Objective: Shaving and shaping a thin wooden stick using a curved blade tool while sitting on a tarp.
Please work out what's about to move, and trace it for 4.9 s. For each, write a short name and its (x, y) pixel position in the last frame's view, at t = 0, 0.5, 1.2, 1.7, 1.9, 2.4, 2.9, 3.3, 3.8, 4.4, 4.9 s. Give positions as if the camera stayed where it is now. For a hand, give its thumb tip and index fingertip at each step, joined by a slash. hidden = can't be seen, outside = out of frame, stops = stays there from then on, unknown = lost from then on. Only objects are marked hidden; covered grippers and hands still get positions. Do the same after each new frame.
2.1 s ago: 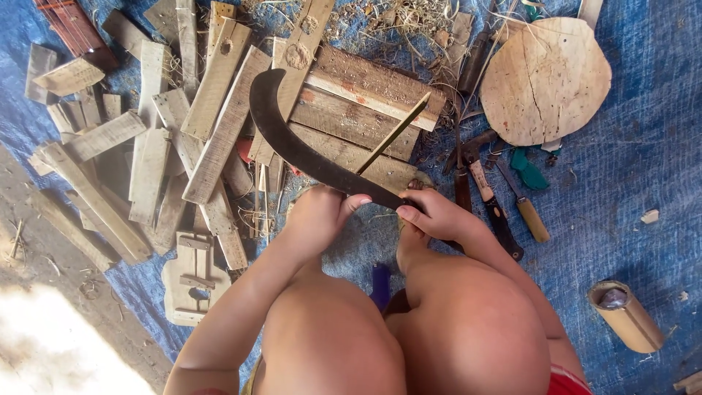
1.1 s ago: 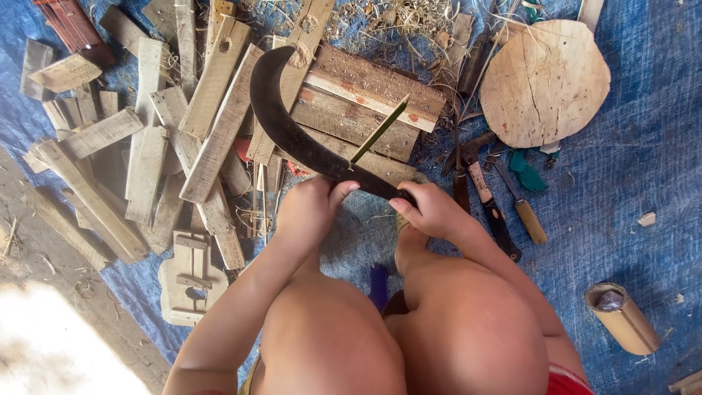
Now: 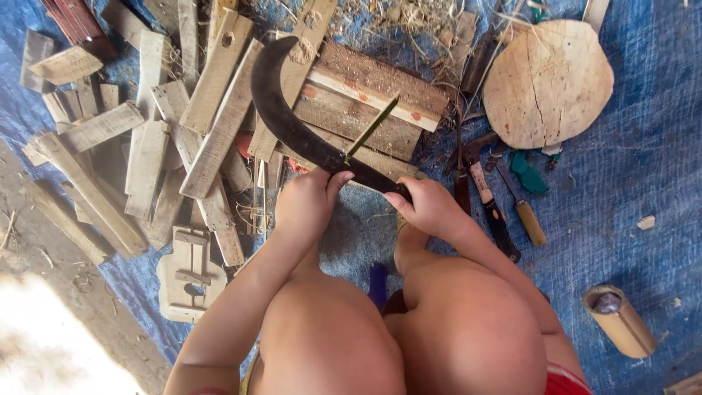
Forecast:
curved dark billhook blade: (322, 155) (409, 110) (314, 172) (314, 168) (317, 166) (319, 169) (320, 166) (324, 158) (321, 162) (460, 93) (318, 162)
thin bamboo stick: (343, 160) (324, 173) (344, 182) (343, 178) (338, 180) (330, 190) (326, 193) (316, 197) (310, 199) (293, 209) (325, 190)
left hand: (350, 175)/(325, 192) (326, 175)/(321, 194) (355, 203)/(346, 212) (354, 188)/(334, 206) (352, 187)/(331, 209) (362, 193)/(337, 208) (362, 194)/(338, 206) (357, 185)/(332, 197) (356, 187)/(330, 200) (327, 187)/(313, 199) (334, 182)/(342, 167)
right hand: (391, 190)/(399, 189) (431, 163)/(425, 183) (393, 210)/(388, 197) (388, 203)/(394, 198) (388, 202)/(396, 197) (389, 205)/(390, 199) (396, 212)/(391, 204) (387, 201)/(388, 198) (386, 200)/(392, 206) (448, 146)/(444, 161) (392, 206)/(389, 193)

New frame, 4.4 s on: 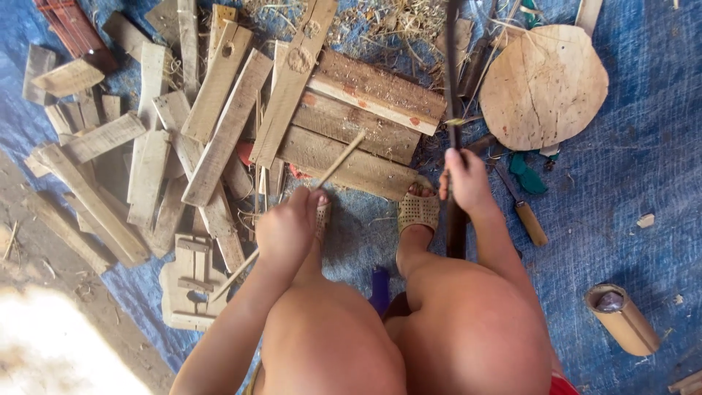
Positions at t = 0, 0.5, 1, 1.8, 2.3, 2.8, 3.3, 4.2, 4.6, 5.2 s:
curved dark billhook blade: (453, 99) (314, 169) (314, 174) (319, 171) (324, 163) (319, 164) (327, 149) (413, 116) (328, 157) (323, 162)
thin bamboo stick: (290, 216) (322, 197) (314, 206) (311, 209) (314, 205) (300, 212) (319, 201) (317, 201) (326, 203) (322, 210)
left hand: (324, 193)/(310, 206) (330, 188)/(338, 173) (346, 199)/(333, 207) (354, 193)/(332, 205) (356, 187)/(334, 200) (355, 185)/(335, 195) (353, 174)/(333, 191) (346, 172)/(339, 173) (351, 177)/(352, 188) (360, 188)/(344, 194)
right hand: (442, 151)/(439, 166) (388, 211)/(385, 198) (389, 207)/(387, 197) (390, 208)/(385, 197) (391, 204)/(390, 192) (390, 206)/(391, 193) (390, 201)/(389, 199) (427, 174)/(424, 178) (396, 208)/(390, 197) (391, 201)/(391, 202)

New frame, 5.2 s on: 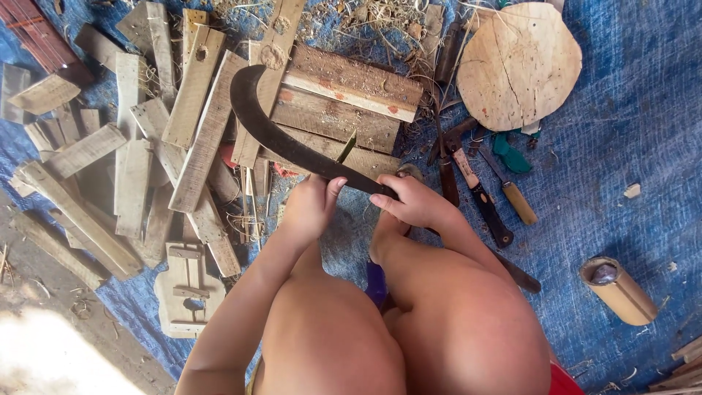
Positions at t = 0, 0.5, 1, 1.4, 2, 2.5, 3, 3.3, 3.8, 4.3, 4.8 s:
thin bamboo stick: (307, 205) (298, 210) (284, 221) (282, 215) (280, 212) (276, 219) (291, 217) (304, 217) (296, 219) (284, 224) (291, 226)

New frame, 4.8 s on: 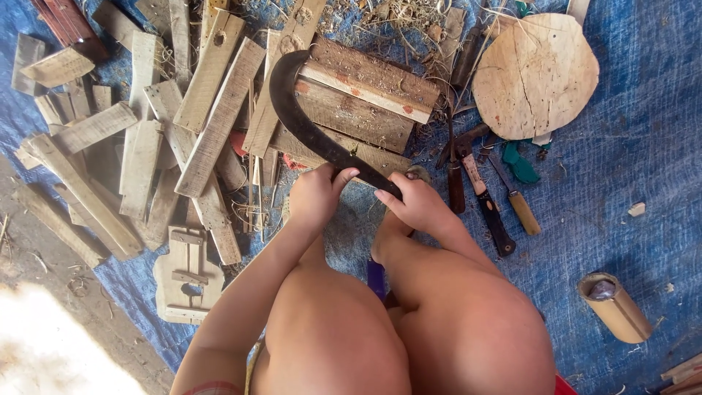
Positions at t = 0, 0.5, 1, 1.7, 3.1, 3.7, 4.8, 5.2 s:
curved dark billhook blade: (322, 145) (322, 147) (327, 146) (332, 143) (452, 134) (453, 138) (470, 142) (469, 145)
thin bamboo stick: (301, 218) (290, 216) (304, 217) (305, 213) (149, 182) (220, 169) (216, 162) (216, 162)
left hand: (357, 171)/(338, 185) (361, 174)/(343, 184) (360, 171)/(344, 183) (356, 166)/(339, 188) (76, 155)/(87, 155) (226, 130)/(202, 121) (284, 154)/(255, 132) (249, 146)/(252, 149)
right hand: (381, 191)/(386, 187) (384, 197)/(386, 190) (382, 193)/(385, 187) (380, 187)/(388, 180) (452, 171)/(454, 183) (446, 183)/(452, 181) (463, 182)/(475, 185) (461, 182)/(478, 188)

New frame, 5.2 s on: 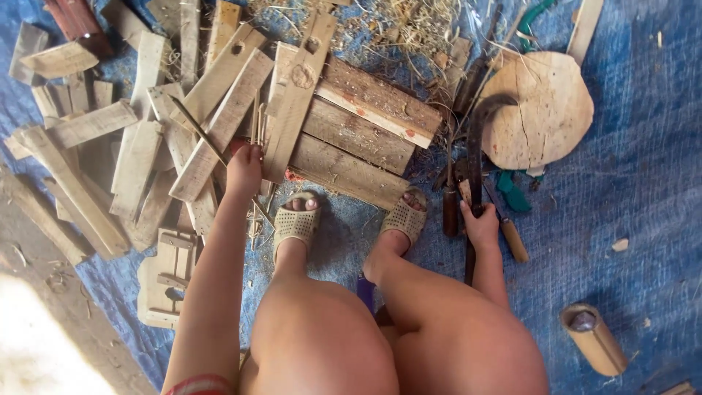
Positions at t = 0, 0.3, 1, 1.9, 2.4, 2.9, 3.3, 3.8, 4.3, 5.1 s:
curved dark billhook blade: (474, 167) (474, 170) (477, 158) (483, 162) (473, 149) (475, 172) (472, 194) (468, 183) (469, 174) (473, 172)
thin bamboo stick: (222, 160) (222, 160) (234, 167) (246, 163) stops
short pale wooden slat: (136, 170) (136, 170) (136, 170) (136, 170) (136, 170) (136, 170) (136, 170) (130, 181) (128, 150) (369, 101)
left hand: (259, 149)/(261, 152) (270, 168)/(261, 155) (267, 176)/(262, 170) (195, 124)/(182, 109) (194, 172)/(188, 168) (240, 207)/(215, 179) (203, 231)/(155, 215) (153, 215)/(110, 206) (139, 181)/(131, 179) (357, 115)/(347, 105)
right hand: (464, 202)/(479, 209) (458, 203)/(474, 208) (466, 197)/(477, 203) (469, 200)/(477, 208) (462, 187)/(481, 190) (482, 208)/(500, 217) (478, 225)/(497, 229) (474, 213)/(488, 210) (477, 210)/(493, 209) (494, 216)/(499, 214)

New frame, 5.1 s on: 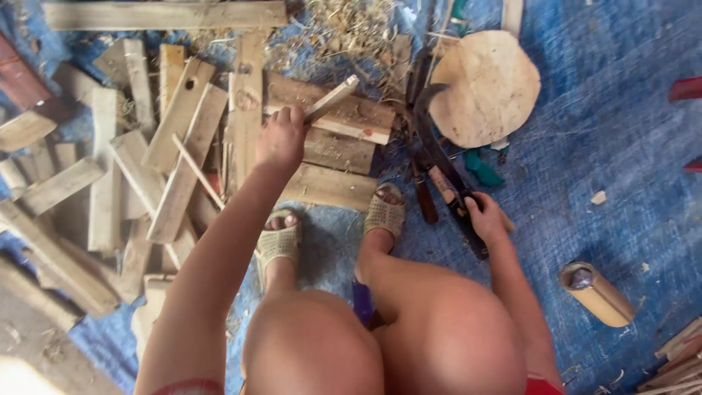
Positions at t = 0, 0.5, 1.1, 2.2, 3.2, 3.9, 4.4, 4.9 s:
curved dark billhook blade: (439, 157) (414, 119) (404, 108) (398, 85) (393, 82) (361, 79) (367, 98) (372, 105)
short pale wooden slat: (315, 111) (327, 111) (330, 106) (332, 111) stops
left hand: (308, 127)/(295, 119) (322, 123)/(307, 118) (324, 123)/(311, 117) (322, 119)/(313, 116) (318, 120)/(310, 122) (327, 118)/(312, 120) stops
right hand: (467, 194)/(474, 192) (419, 164)/(410, 175) (407, 141)/(407, 155) (402, 137)/(400, 147) (399, 136)/(402, 145) (389, 148)/(396, 150) (387, 153)/(384, 164) (389, 149)/(396, 159)

